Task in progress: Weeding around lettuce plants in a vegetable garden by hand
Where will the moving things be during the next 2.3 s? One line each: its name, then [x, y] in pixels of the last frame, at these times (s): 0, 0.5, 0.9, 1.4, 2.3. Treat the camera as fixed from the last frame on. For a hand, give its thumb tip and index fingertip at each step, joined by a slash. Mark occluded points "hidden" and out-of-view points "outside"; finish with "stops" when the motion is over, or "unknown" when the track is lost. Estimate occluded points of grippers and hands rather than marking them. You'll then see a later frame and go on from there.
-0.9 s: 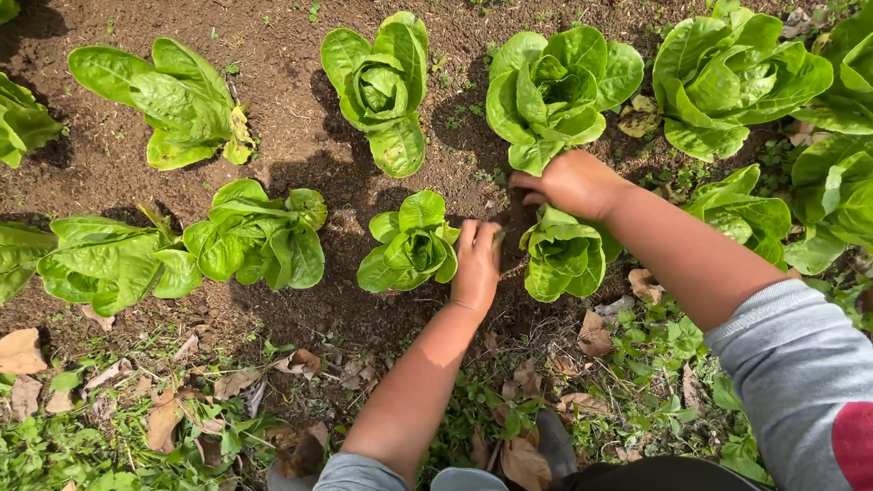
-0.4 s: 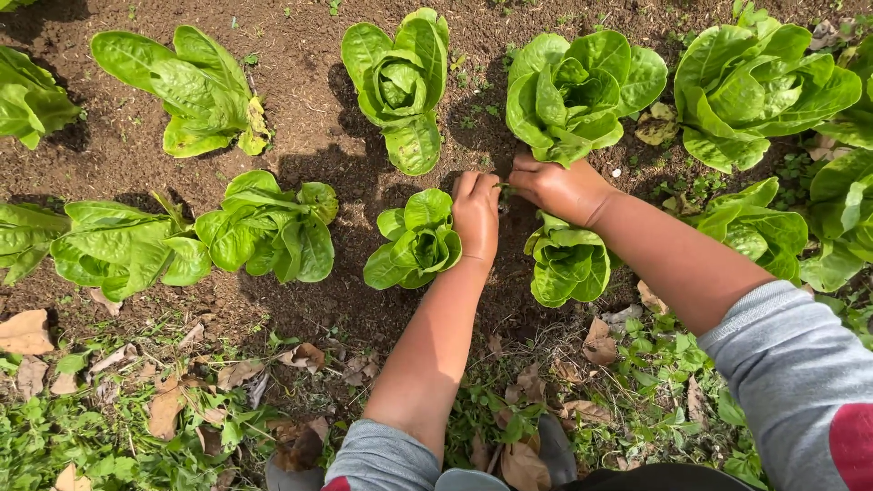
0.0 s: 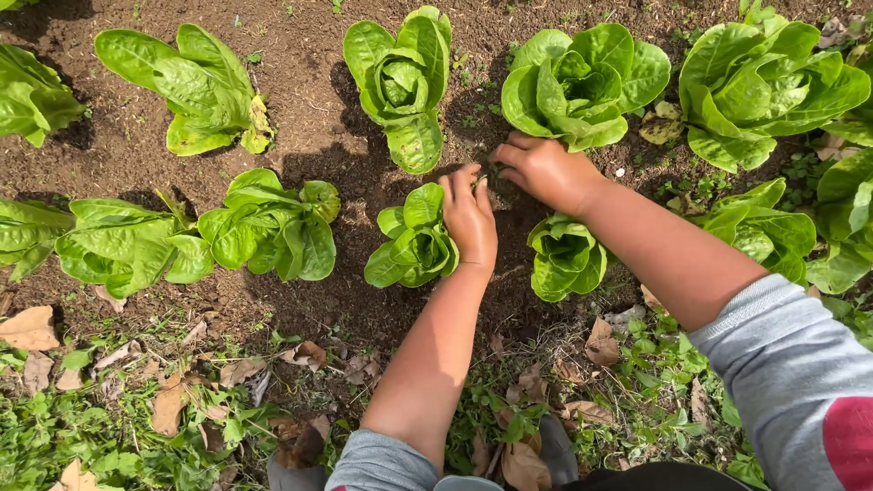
left hand: [484, 182]/[478, 168] [464, 154]/[464, 148] [439, 160]/[426, 155] [435, 146]/[419, 145] [497, 206]/[487, 184]
right hand: [504, 179]/[497, 159] [494, 130]/[496, 120] [490, 131]/[487, 124] [470, 171]/[464, 155] [478, 131]/[481, 110]

